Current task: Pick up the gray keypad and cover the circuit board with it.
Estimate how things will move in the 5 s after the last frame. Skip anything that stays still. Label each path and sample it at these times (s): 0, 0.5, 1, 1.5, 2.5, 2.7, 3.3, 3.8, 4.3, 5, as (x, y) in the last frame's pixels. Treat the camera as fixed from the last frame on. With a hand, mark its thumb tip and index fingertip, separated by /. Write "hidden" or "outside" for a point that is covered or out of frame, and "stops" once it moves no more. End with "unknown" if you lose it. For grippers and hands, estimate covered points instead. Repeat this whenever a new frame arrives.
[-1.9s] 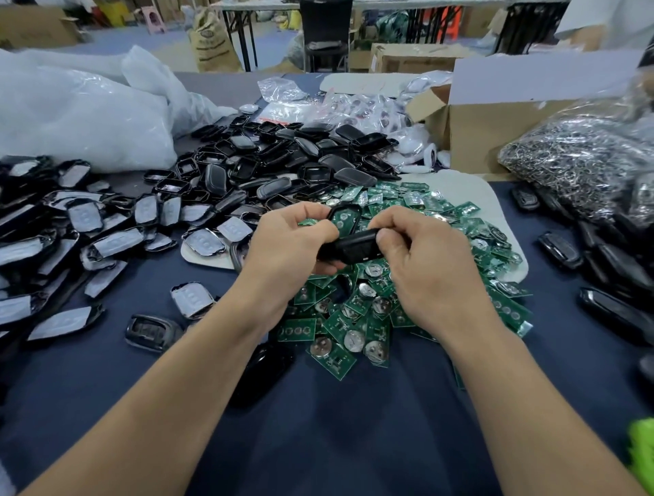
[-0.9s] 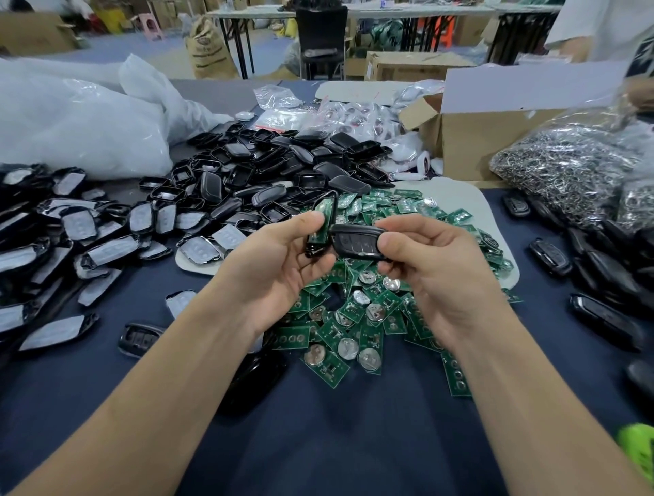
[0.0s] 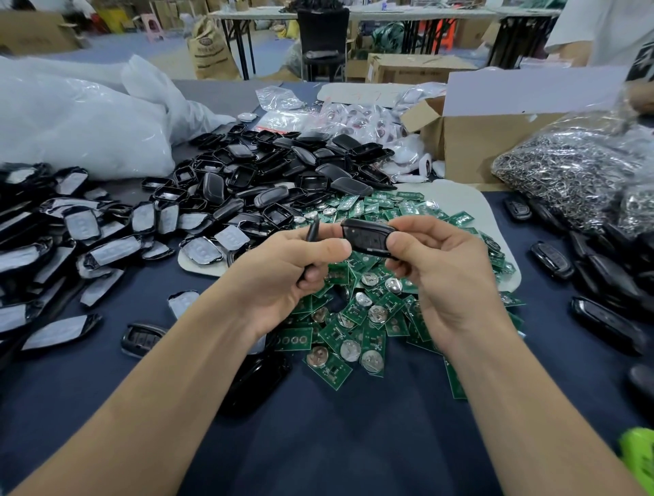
black key fob front shell with gray keypad: (369, 237) (363, 241) (363, 241) (364, 244) (365, 241) (370, 239) (352, 237) (359, 236) (380, 223) (365, 242)
black key fob shell with green circuit board: (309, 248) (311, 241) (313, 241) (312, 236) (302, 250) (308, 247) (306, 229) (314, 228) (319, 230) (309, 225)
left hand: (348, 253)/(351, 240) (345, 251)/(338, 260) (348, 248)/(349, 250) (348, 249)/(338, 251) (343, 250)/(351, 243) (346, 249)/(348, 255) (342, 245)/(337, 246) (355, 235)/(329, 259) (346, 240)/(369, 228) (349, 226)/(355, 207)
right hand: (385, 242)/(388, 229) (379, 246)/(383, 233) (379, 247)/(383, 233) (364, 253)/(368, 243) (370, 258)/(375, 239) (370, 258)/(379, 242) (356, 261)/(367, 232) (349, 262)/(363, 239) (381, 237)/(385, 204) (362, 265)/(370, 218)

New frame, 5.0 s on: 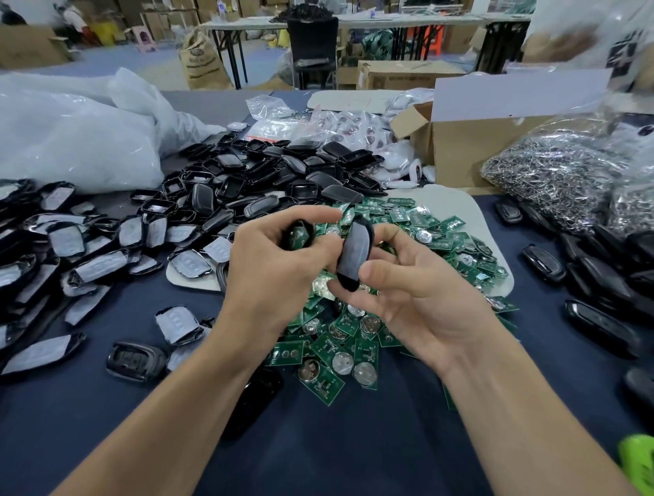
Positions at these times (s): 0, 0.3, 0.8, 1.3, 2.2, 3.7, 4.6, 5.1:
black key fob front shell with gray keypad: (355, 253) (348, 272) (350, 281) (348, 274) (342, 274) (366, 246) (359, 260) (364, 255)
black key fob shell with green circuit board: (297, 236) (301, 238) (306, 245) (299, 241) (302, 245) (333, 250) (351, 260) (355, 255)
left hand: (338, 236)/(343, 217) (336, 249)/(343, 246) (342, 256)/(344, 257) (335, 252)/(337, 255) (341, 247)/(332, 261) (331, 252)/(321, 236) (345, 269)/(362, 241) (338, 277)/(369, 234)
right hand: (352, 277)/(360, 228) (354, 294)/(334, 247) (347, 266)/(348, 269) (341, 291)/(343, 266) (333, 284)/(329, 271) (373, 242)/(360, 235) (340, 262)/(357, 250) (342, 259)/(351, 237)

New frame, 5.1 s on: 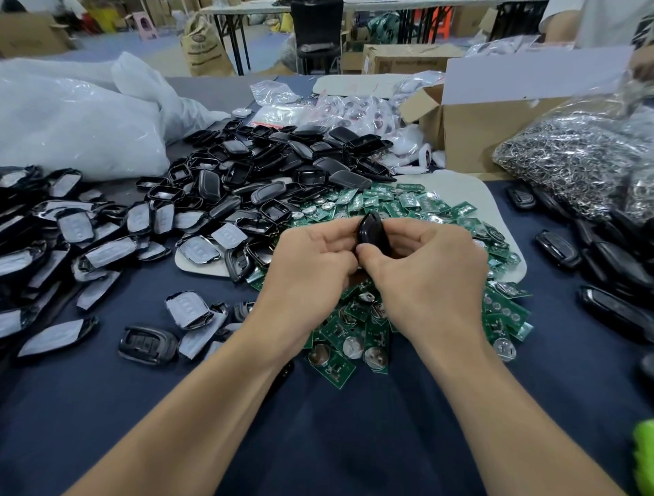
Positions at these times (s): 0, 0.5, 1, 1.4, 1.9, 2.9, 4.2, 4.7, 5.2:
black key fob front shell with gray keypad: (375, 239) (361, 239) (355, 235) (368, 231) (369, 242) (357, 250) stops
black key fob shell with green circuit board: (366, 239) (355, 240) (352, 237) (344, 240) (301, 256) (304, 228) (298, 256) stops
left hand: (348, 263)/(380, 218) (349, 246)/(358, 211) (346, 242)/(353, 204) (335, 227)/(342, 214) (316, 213)/(339, 218) (338, 229)/(341, 230) (339, 252)/(348, 217) (334, 256)/(345, 224) (334, 247)/(340, 220)
right hand: (353, 243)/(363, 221) (354, 259)/(355, 217) (352, 254)/(352, 213) (370, 239)/(352, 235) (371, 248)/(352, 248) (365, 248)/(337, 257) (353, 261)/(353, 224) (351, 264)/(353, 231) (352, 264)/(352, 230)

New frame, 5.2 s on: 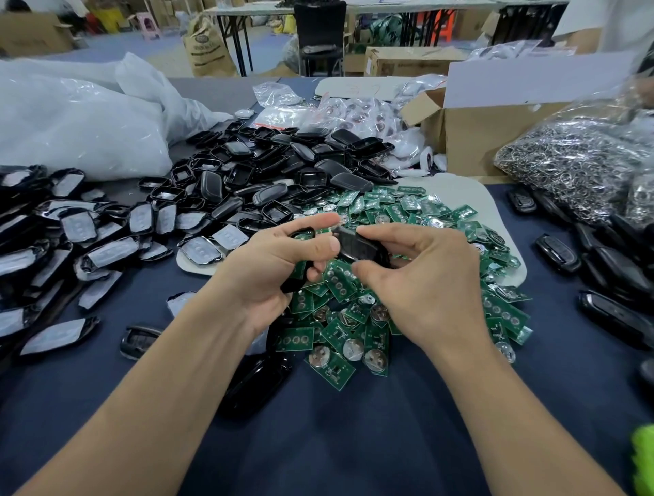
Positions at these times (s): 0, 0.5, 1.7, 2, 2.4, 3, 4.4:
black key fob front shell with gray keypad: (360, 248) (361, 247) (353, 267) (358, 266) (359, 262) (358, 263) (366, 249)
black key fob shell with green circuit board: (297, 260) (291, 230) (307, 238) (311, 241) (309, 241) (312, 241) (311, 253)
left hand: (336, 249)/(341, 222) (339, 231)/(336, 211) (343, 245)/(343, 223) (345, 245)/(342, 236) (357, 249)/(348, 228) (360, 250)/(350, 238) (327, 225)/(352, 218)
right hand: (352, 266)/(353, 232) (369, 243)/(340, 253) (352, 270)/(334, 269) (359, 268)/(339, 272) (361, 262)/(342, 266) (359, 263)/(343, 269) (368, 255)/(340, 245)

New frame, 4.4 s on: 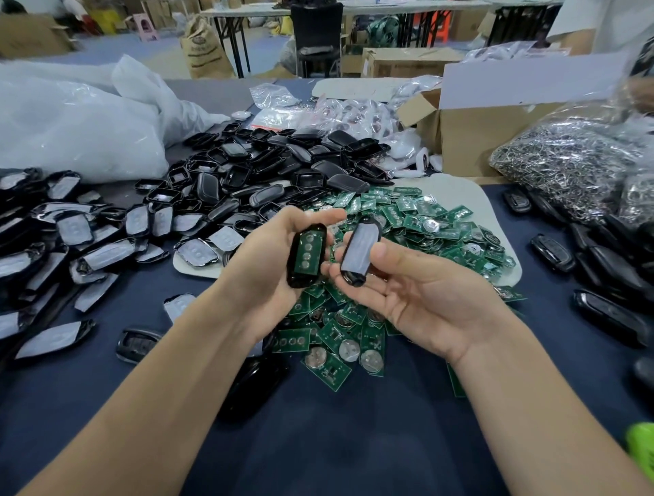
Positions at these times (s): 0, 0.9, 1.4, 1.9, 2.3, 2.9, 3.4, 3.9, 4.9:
black key fob front shell with gray keypad: (361, 251) (355, 250) (358, 243) (355, 249) (354, 255) (358, 258) (344, 252) (350, 256) (355, 257)
black key fob shell with green circuit board: (307, 255) (329, 240) (345, 239) (350, 249) (349, 255) (354, 258) (341, 254) (349, 259) (355, 260)
left hand: (323, 227)/(348, 220) (334, 246)/(339, 209) (339, 250)/(355, 209) (348, 256)/(359, 214) (344, 256)/(356, 225) (352, 263)/(360, 230) (335, 249)/(351, 232) (346, 256)/(357, 239) (359, 261)/(360, 242)
right hand: (363, 256)/(335, 247) (355, 256)/(351, 239) (340, 261)/(348, 243) (340, 269)/(350, 242) (340, 276)/(350, 250) (338, 280)/(344, 253) (330, 272)/(340, 245) (350, 258)/(356, 250) (358, 263)/(357, 244)

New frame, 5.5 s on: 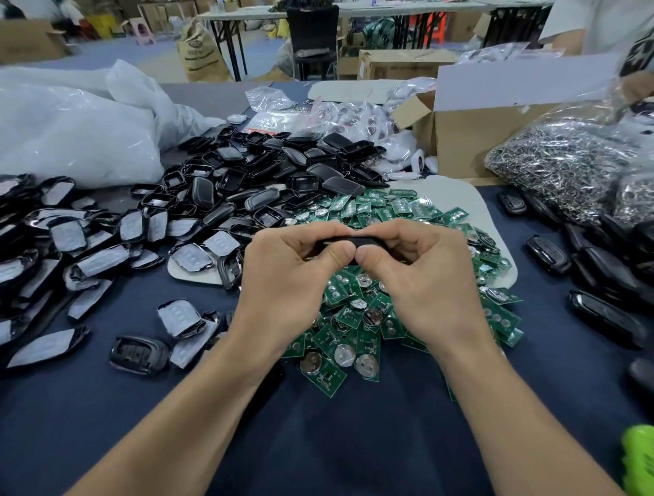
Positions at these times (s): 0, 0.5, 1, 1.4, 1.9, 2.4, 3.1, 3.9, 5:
black key fob front shell with gray keypad: (353, 245) (354, 249) (357, 245) (359, 246) (364, 238) (357, 239) (359, 246) (352, 254) (357, 243)
black key fob shell with green circuit board: (353, 248) (354, 252) (357, 248) (359, 249) (364, 240) (357, 242) (359, 249) (352, 256) (357, 246)
left hand: (353, 246)/(362, 230) (344, 238)/(365, 239) (349, 238)/(365, 235) (350, 241)/(361, 232) (356, 239)/(368, 222) (350, 242)/(349, 220) (349, 250)/(355, 228) (350, 249)/(352, 256) (348, 253)/(356, 216)
right hand: (354, 249)/(353, 239) (362, 237)/(358, 247) (360, 238)/(350, 223) (360, 237)/(350, 229) (363, 239)/(359, 225) (353, 249)/(358, 235) (355, 257)/(352, 234) (352, 260)/(365, 256) (364, 250)/(351, 225)

